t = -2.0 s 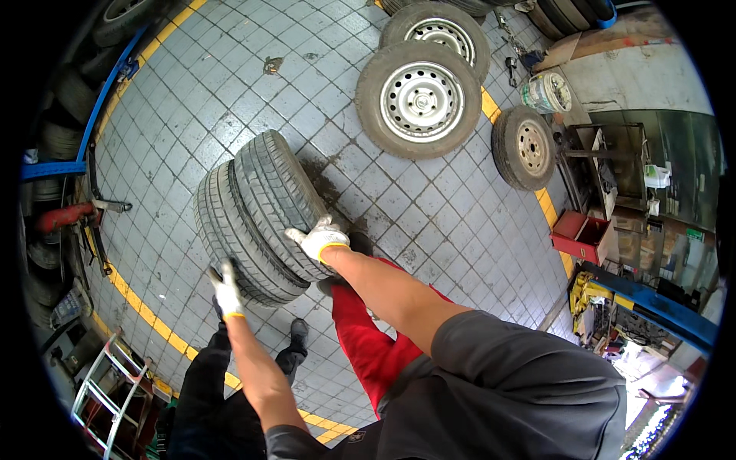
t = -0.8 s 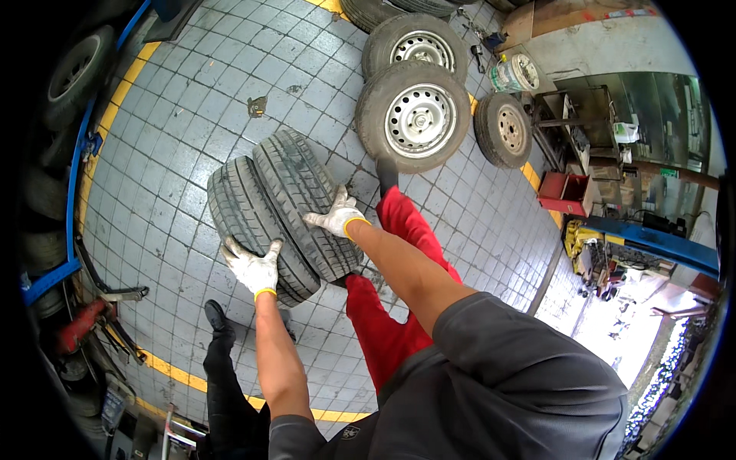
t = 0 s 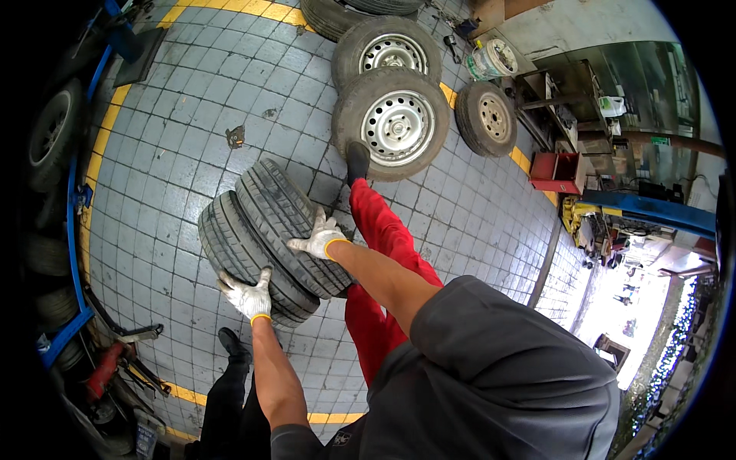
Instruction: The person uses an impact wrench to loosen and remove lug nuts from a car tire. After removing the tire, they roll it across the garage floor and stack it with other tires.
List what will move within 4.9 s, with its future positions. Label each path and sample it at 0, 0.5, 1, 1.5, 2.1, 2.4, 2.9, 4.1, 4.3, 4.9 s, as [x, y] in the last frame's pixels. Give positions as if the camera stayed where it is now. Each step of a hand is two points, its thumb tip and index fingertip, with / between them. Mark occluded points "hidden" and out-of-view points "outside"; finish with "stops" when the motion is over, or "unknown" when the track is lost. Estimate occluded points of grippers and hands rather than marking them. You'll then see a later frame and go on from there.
black car tire with grooved tread: [248, 259] [246, 255] [231, 243] [216, 235] [217, 224] [216, 229] [213, 212] [190, 170] [186, 161] [165, 126]
black car tire on alloy rim: [296, 229] [292, 223] [281, 214] [272, 212] [276, 206] [273, 211] [268, 186] [243, 146] [239, 137] [218, 98]
right hand: [290, 248]/[324, 210] [285, 236]/[321, 202] [261, 205]/[301, 179] [362, 134]/[379, 129] [329, 139]/[334, 125] [314, 272]/[325, 238] [277, 190]/[309, 176] [242, 170]/[285, 142] [234, 139]/[272, 120] [232, 144]/[262, 125]

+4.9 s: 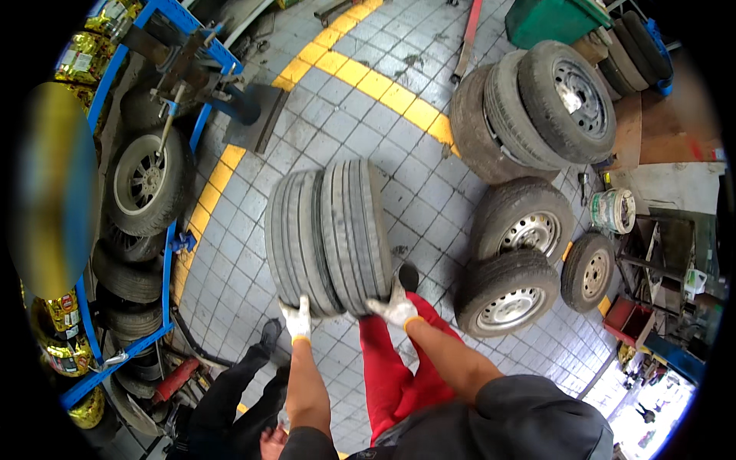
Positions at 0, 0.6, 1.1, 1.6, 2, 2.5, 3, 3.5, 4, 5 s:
black car tire with grooved tread: [297, 242] [299, 194] [313, 153] [300, 134] [308, 130] [303, 136] [299, 138] [303, 139] [287, 141] [279, 143]
black car tire on alloy rim: [358, 236] [361, 194] [377, 154] [378, 147] [368, 137] [362, 130] [370, 137] [382, 140] [377, 141] [336, 134]
left hand: [303, 295]/[276, 297] [289, 168]/[267, 175] [310, 185]/[279, 183] [308, 136]/[278, 147] [302, 144]/[274, 153] [288, 162]/[262, 161] [296, 133]/[275, 119] [332, 118]/[304, 101] [301, 117]/[298, 106] [305, 90]/[284, 80]
right hand: [369, 304]/[398, 278] [371, 200]/[405, 207] [371, 195]/[419, 185] [388, 160]/[421, 159] [373, 156]/[413, 152] [351, 162]/[397, 162] [337, 156]/[380, 155] [337, 145]/[378, 145] [349, 155]/[371, 161] [476, 251]/[484, 251]

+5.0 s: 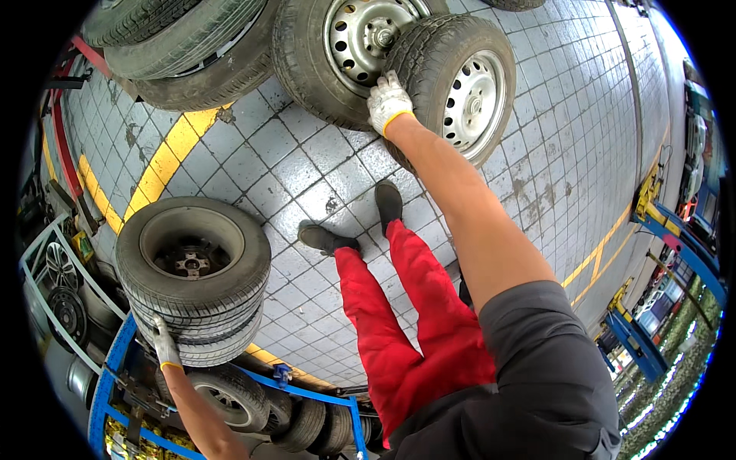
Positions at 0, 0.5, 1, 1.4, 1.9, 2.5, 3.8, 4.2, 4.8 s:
black car tire with grooved tread: [201, 330] [199, 329] [206, 335] [200, 338] [203, 331] [205, 329] [215, 320] stops
tire on silver steel rim: [451, 95] [455, 93] [461, 99] [515, 97] [531, 104] [530, 102] [537, 127] [537, 136] [539, 138]
left hand: [152, 316]/[147, 322] [151, 316]/[142, 319] [152, 324]/[147, 328] [149, 323]/[150, 329] [144, 324]/[147, 329] [144, 325]/[142, 330] [159, 274]/[160, 289] [158, 265]/[157, 282] [156, 269]/[155, 285]
right hand: [372, 116]/[377, 100] [371, 109]/[373, 97] [401, 115]/[405, 99] [489, 113]/[487, 100] [524, 104]/[520, 87] [525, 129]/[522, 108] [548, 178]/[548, 150] [551, 186]/[552, 158] [549, 183]/[548, 153]

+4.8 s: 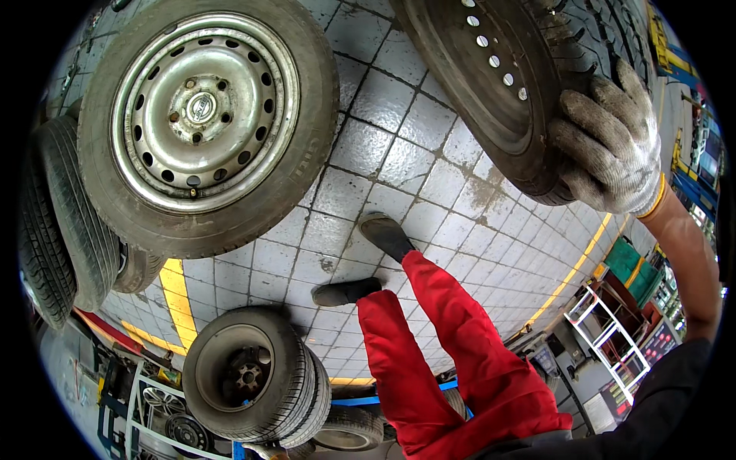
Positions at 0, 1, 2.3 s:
black car tire with grooved tread: [293, 400] [296, 406] [304, 413]
black car tire on alloy rim: [244, 374] [252, 371] [260, 375]
tire on silver steel rim: [529, 75] [443, 122] [346, 159]
left hand: [223, 397]/[232, 399] [250, 436]/[261, 434] [273, 447]/[273, 444]
right hand: [578, 171]/[562, 125] [491, 131]/[456, 109] [332, 132]/[310, 124]

